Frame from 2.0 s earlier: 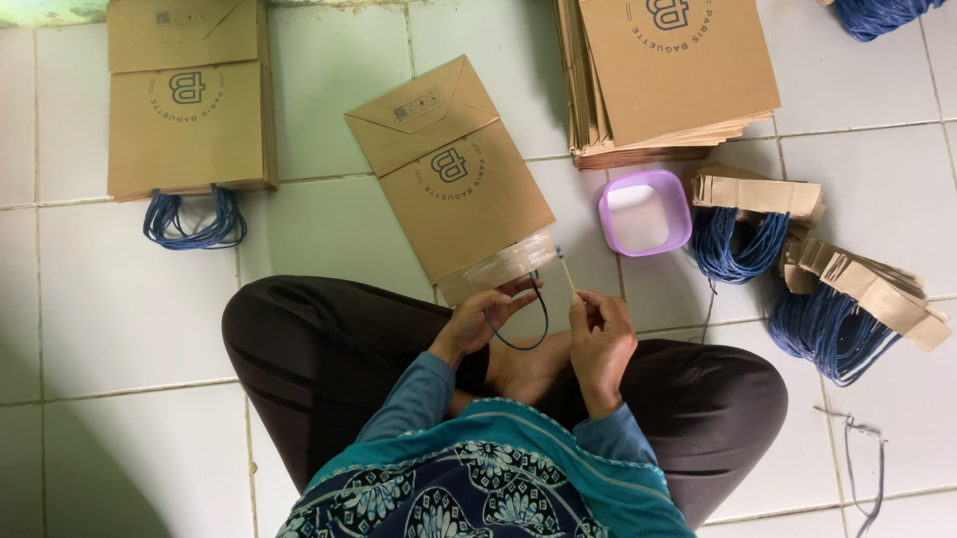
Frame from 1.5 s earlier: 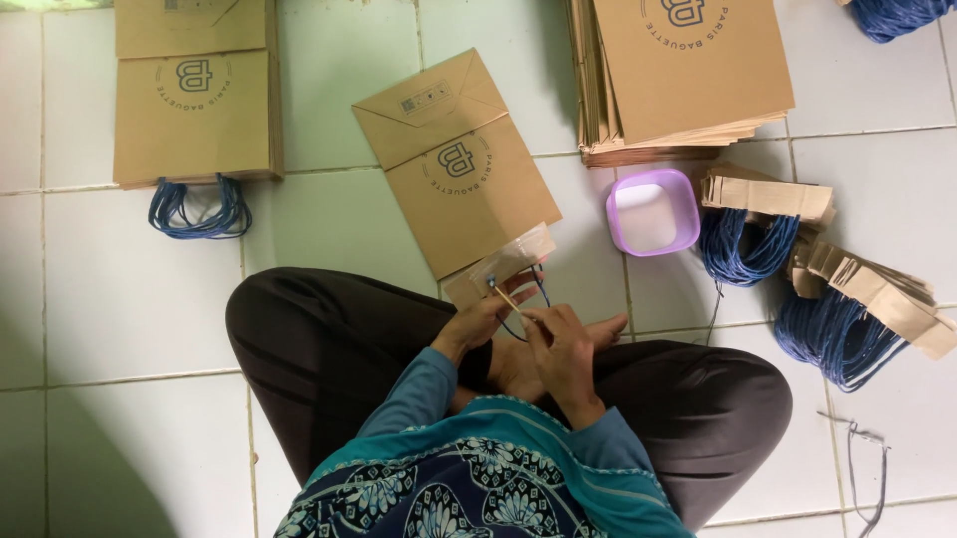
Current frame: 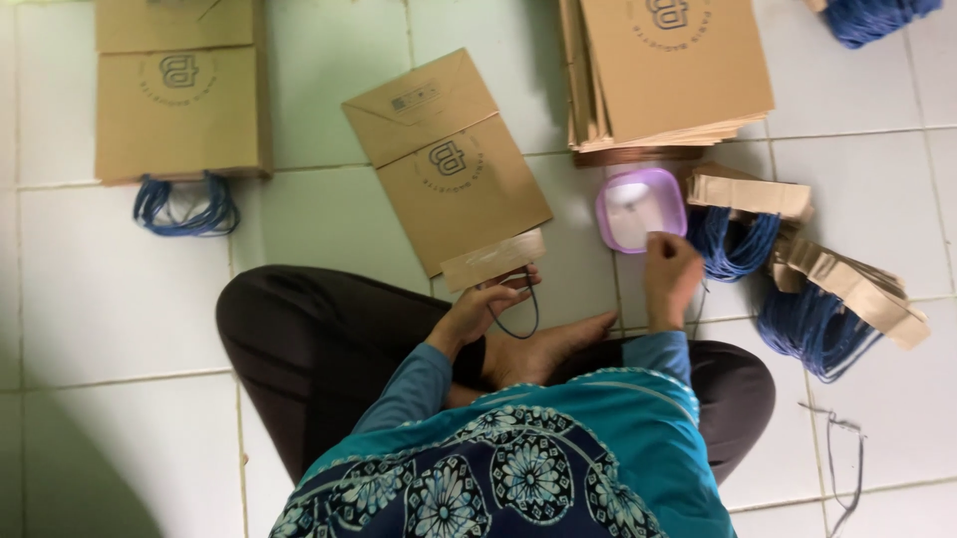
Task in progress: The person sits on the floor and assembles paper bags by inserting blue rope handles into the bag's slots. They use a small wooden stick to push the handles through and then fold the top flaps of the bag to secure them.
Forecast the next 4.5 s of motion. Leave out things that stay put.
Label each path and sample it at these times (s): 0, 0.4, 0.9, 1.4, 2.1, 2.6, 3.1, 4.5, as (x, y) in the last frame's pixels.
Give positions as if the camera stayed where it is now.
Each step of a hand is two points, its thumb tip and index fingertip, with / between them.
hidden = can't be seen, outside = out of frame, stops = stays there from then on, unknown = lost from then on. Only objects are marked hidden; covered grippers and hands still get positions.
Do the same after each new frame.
small wooden glue stick: (640, 223) (498, 302) (497, 303) (514, 296) (513, 299) (509, 303) (478, 314) (489, 295)
left hand: (517, 293)/(527, 259) (522, 289)/(533, 264) (515, 308)/(525, 267) (514, 308)/(525, 263) (515, 306)/(527, 263) (515, 305)/(528, 265) (512, 309)/(518, 269) (506, 316)/(521, 290)
right hand: (654, 239)/(651, 238) (517, 320)/(519, 314) (510, 319)/(507, 314) (528, 315)/(524, 306) (522, 316)/(520, 308) (525, 318)/(523, 310) (489, 327)/(487, 323) (504, 312)/(502, 306)

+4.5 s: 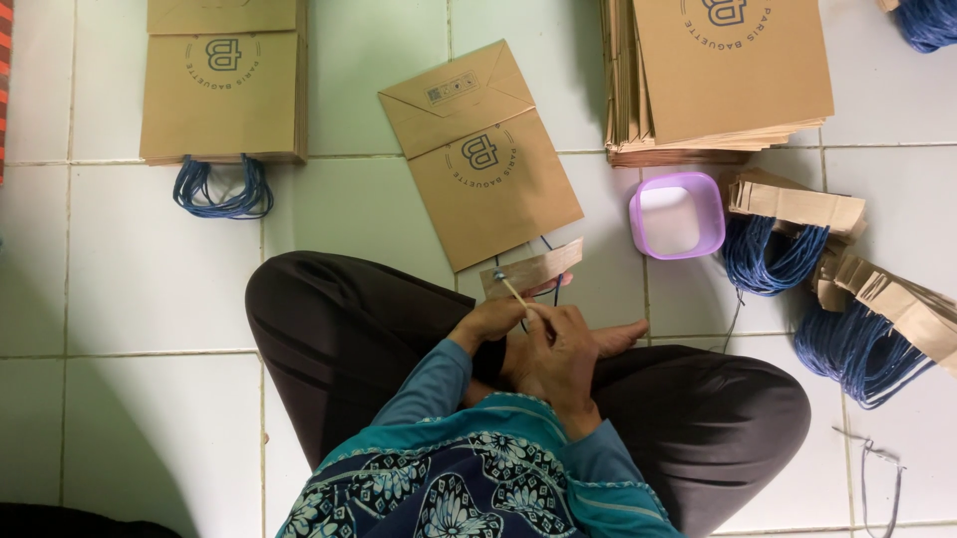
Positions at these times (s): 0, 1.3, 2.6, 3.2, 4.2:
blue rope handle with paper strip: (534, 278) (533, 279) (533, 277) (527, 272) (634, 232)
small wooden glue stick: (514, 293) (500, 307) (538, 287) (684, 245) (673, 258)
left hand: (529, 314)/(546, 289) (545, 298)/(544, 295) (538, 306)/(558, 265) (534, 309)/(548, 248) (506, 251)/(503, 203)
right hand: (528, 312)/(527, 305) (513, 318)/(510, 317) (542, 304)/(545, 297) (693, 261)/(694, 262) (665, 252)/(667, 250)

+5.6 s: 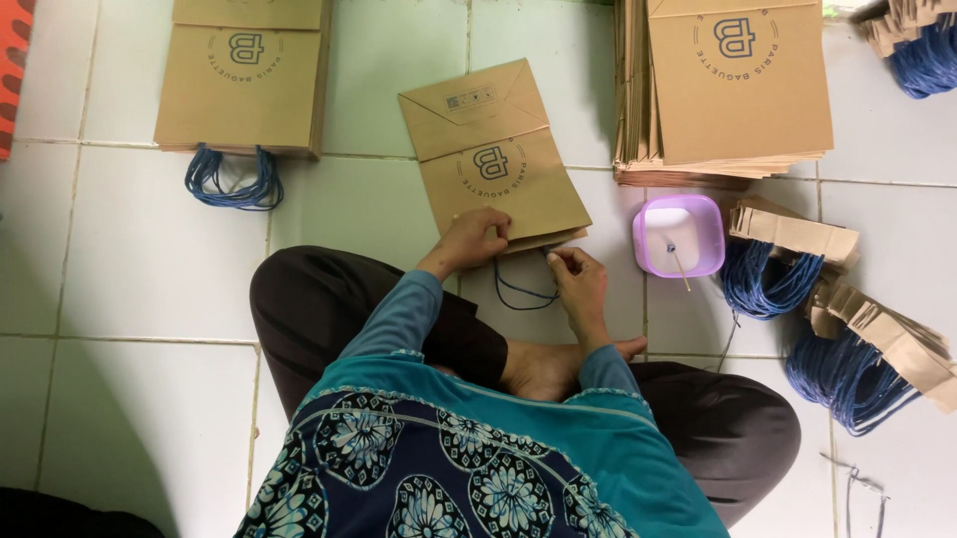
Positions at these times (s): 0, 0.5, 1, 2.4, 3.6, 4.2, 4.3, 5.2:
brown paper bag: (492, 161) (492, 163) (490, 161) (522, 164) stops
blue rope handle with paper strip: (529, 266) (526, 277) (528, 276) (531, 279) (528, 283) (525, 283) (525, 283) (534, 198)
left hand: (505, 243)/(504, 240) (487, 269)/(502, 238) (484, 244)/(484, 243) (493, 244)/(504, 234) (490, 255)/(505, 232) (487, 250)/(500, 228) (487, 250)/(500, 228) (488, 216)/(496, 210)
right hand: (551, 256)/(549, 255) (551, 253)/(549, 248) (573, 241)/(571, 223) (564, 244)/(546, 233) (561, 253)/(546, 235) (558, 253)/(546, 236) (559, 252)/(546, 235) (566, 214)/(565, 211)

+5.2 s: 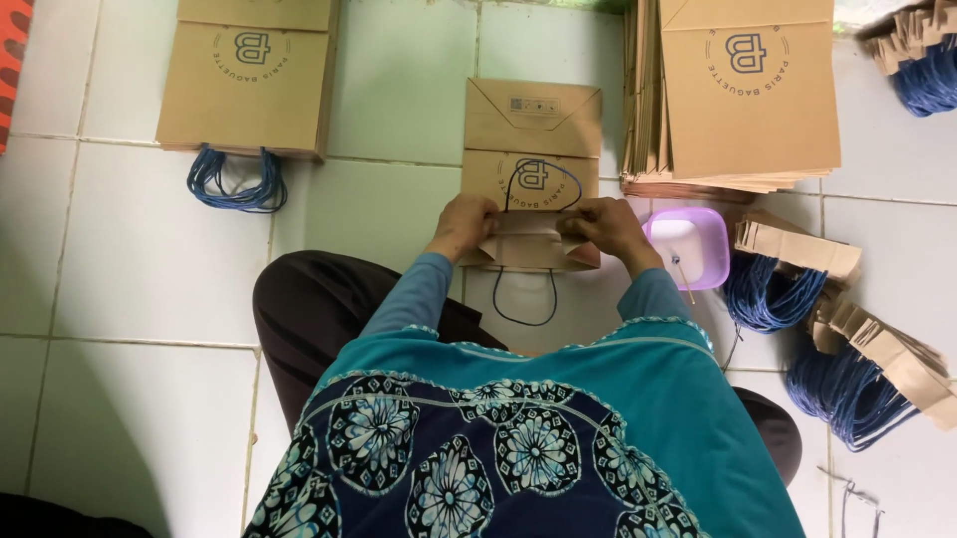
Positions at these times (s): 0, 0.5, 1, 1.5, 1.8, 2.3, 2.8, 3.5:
blue rope handle with paper strip: (537, 206) (536, 206) (536, 207) (537, 207) (535, 207) (531, 268) (526, 277) (519, 284)
left hand: (489, 223)/(498, 217) (489, 223)/(494, 221) (488, 224)/(498, 221) (489, 224)/(496, 221) (491, 227)/(500, 221) (497, 237)/(509, 228) (485, 255)/(507, 228) (520, 244)/(521, 210)
right hand: (569, 224)/(568, 220) (568, 224)/(570, 222) (567, 224)/(569, 222) (566, 226)/(572, 225) (561, 227)/(558, 223) (565, 244)/(546, 228) (572, 256)/(545, 232) (521, 255)/(526, 222)

